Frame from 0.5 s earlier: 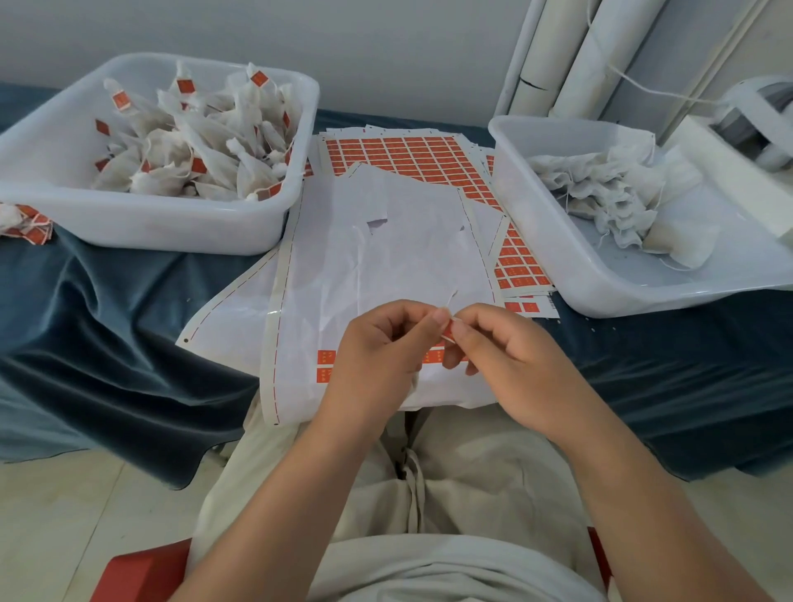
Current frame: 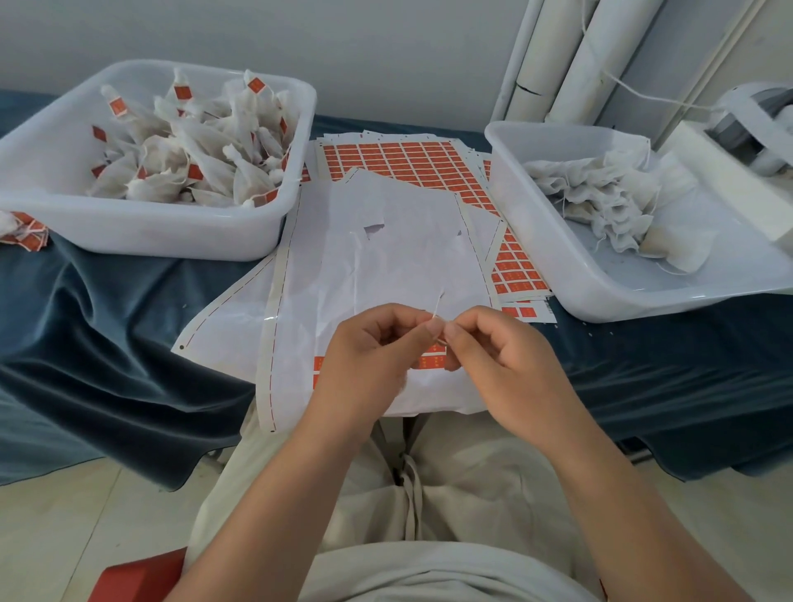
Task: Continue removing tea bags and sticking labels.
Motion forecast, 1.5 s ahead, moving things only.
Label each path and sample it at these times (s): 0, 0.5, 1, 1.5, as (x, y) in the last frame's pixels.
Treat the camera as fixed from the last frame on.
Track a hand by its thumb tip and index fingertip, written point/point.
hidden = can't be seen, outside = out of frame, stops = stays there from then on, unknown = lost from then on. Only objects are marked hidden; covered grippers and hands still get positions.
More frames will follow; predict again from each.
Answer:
white tea bag with orange label: (437, 333) (440, 333) (439, 331) (200, 60)
left hand: (435, 318)/(439, 327) (436, 323)/(444, 331) (431, 319)/(441, 333) (209, 42)/(217, 50)
right hand: (448, 330)/(443, 351) (454, 326)/(458, 357) (449, 331)/(450, 360) (425, 350)/(436, 381)

